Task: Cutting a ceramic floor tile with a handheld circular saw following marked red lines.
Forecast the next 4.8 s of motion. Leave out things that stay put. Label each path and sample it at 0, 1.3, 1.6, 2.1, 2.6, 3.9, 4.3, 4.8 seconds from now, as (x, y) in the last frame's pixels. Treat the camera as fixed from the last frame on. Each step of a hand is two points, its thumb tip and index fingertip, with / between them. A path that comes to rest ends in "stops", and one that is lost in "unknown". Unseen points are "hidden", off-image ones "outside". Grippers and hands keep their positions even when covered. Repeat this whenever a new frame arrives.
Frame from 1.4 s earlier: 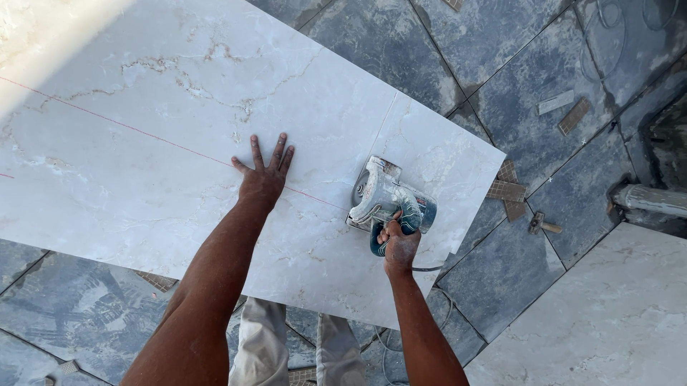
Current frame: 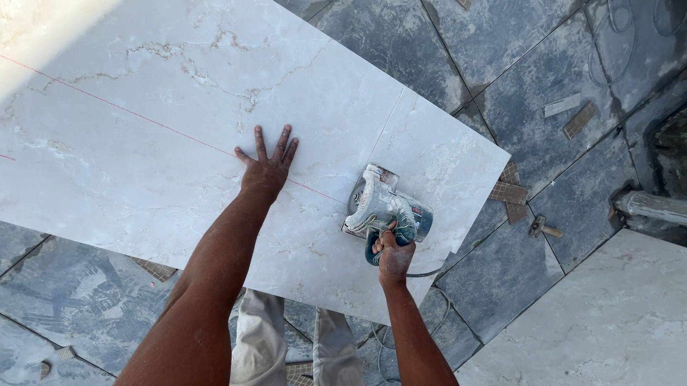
dusty teal handheld circular saw: (385, 211) (391, 199) (404, 177) (420, 147) (434, 122) (450, 99) (449, 103) (448, 105)
right hand: (383, 232)/(387, 225) (388, 218)/(393, 211) (401, 194)/(407, 186) (418, 163)/(425, 155) (434, 139)/(442, 130) (452, 115)/(460, 108) (451, 119)/(459, 112) (448, 125)/(456, 114)

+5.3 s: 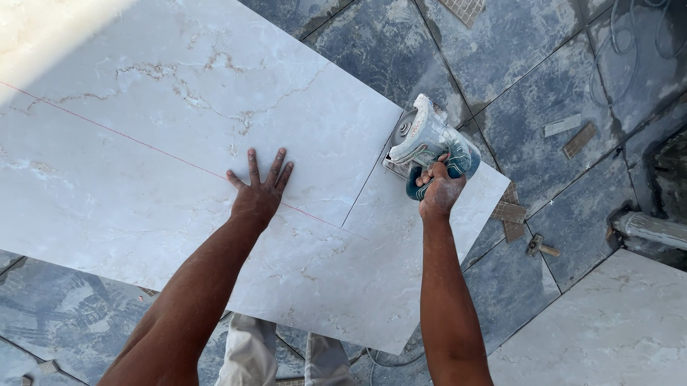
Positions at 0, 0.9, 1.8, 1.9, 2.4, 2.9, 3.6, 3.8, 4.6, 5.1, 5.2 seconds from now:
dusty teal handheld circular saw: (430, 145) (437, 135) (443, 124) (442, 126) (438, 132) (438, 134) (435, 138) (434, 140) (432, 143) stops
right hand: (432, 165)/(440, 156) (438, 157)/(446, 149) (447, 141)/(454, 135) (445, 143)/(453, 135) (444, 149)/(451, 142) (443, 149)/(450, 142) (441, 156)/(449, 147) (441, 158)/(449, 150) (439, 161)/(446, 153) (439, 164)/(445, 158) (439, 165)/(445, 159)

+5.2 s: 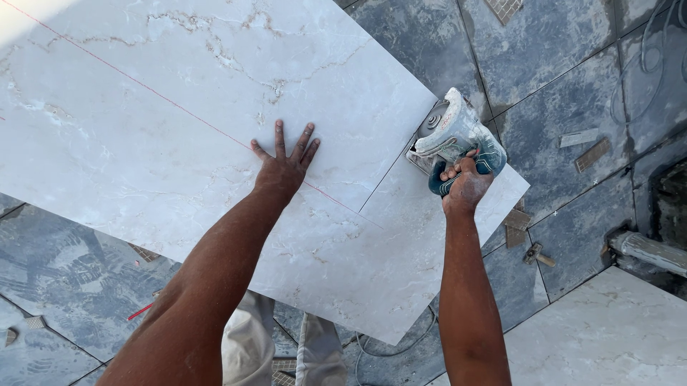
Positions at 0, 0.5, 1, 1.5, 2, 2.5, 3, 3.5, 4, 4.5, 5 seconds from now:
dusty teal handheld circular saw: (455, 139) (456, 139) (454, 143) (451, 147) (450, 149) (448, 150) (445, 153) (443, 157) (441, 159) (439, 162) (436, 166)
right hand: (460, 159)/(469, 153) (460, 159)/(469, 152) (458, 162)/(466, 156) (456, 167)/(463, 161) (455, 169)/(463, 163) (453, 170)/(460, 164) (450, 175)/(457, 169) (447, 179)/(455, 173) (445, 179)/(453, 172) (444, 183)/(451, 176) (440, 187)/(447, 181)

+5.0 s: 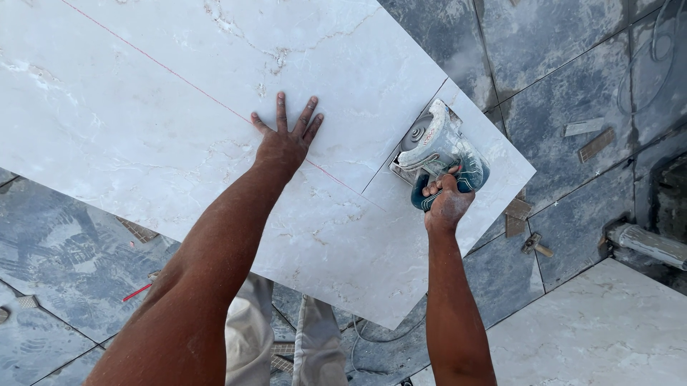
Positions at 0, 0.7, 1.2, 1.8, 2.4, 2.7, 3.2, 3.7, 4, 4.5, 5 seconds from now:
dusty teal handheld circular saw: (439, 153) (437, 156) (434, 160) (433, 162) (432, 164) (431, 165) (427, 168) (425, 169) (423, 172) (421, 175) (418, 175)
right hand: (443, 175)/(450, 169) (440, 178)/(448, 171) (439, 181)/(445, 174) (436, 183)/(443, 176) (434, 186)/(442, 179) (433, 187)/(441, 180) (431, 191)/(439, 184) (428, 192)/(435, 185) (426, 196)/(434, 189) (423, 197)/(430, 191) (419, 200)/(427, 192)

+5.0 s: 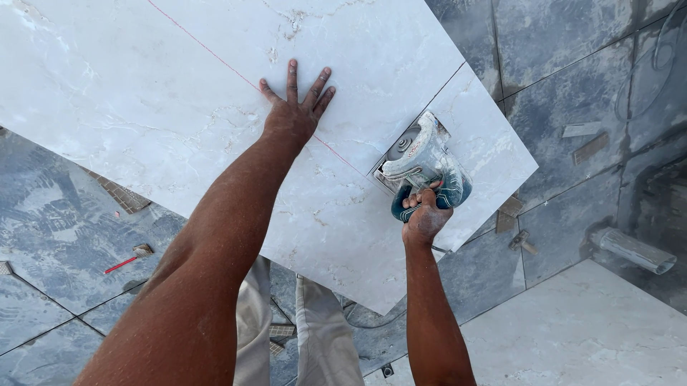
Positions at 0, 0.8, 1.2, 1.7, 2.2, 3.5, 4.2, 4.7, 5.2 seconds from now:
dusty teal handheld circular saw: (423, 165) (418, 171) (416, 173) (413, 174) (410, 177) (403, 185) (402, 186) (398, 190) (392, 203)
right hand: (422, 190)/(431, 183) (416, 196)/(427, 188) (415, 199)/(424, 192) (411, 201)/(419, 192) (407, 205)/(416, 195) (401, 212)/(409, 204) (400, 213)/(408, 205) (395, 215)/(404, 205) (398, 232)/(407, 217)

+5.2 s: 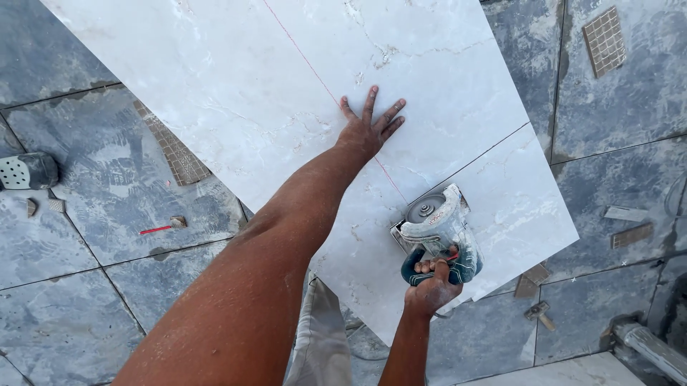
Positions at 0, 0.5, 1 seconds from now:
dusty teal handheld circular saw: (438, 232) (470, 342) hidden
left hand: (361, 143)/(403, 120) (346, 142)/(391, 119) (289, 148)/(353, 106)
right hand: (438, 261)/(450, 249) (498, 374)/(489, 353) unknown

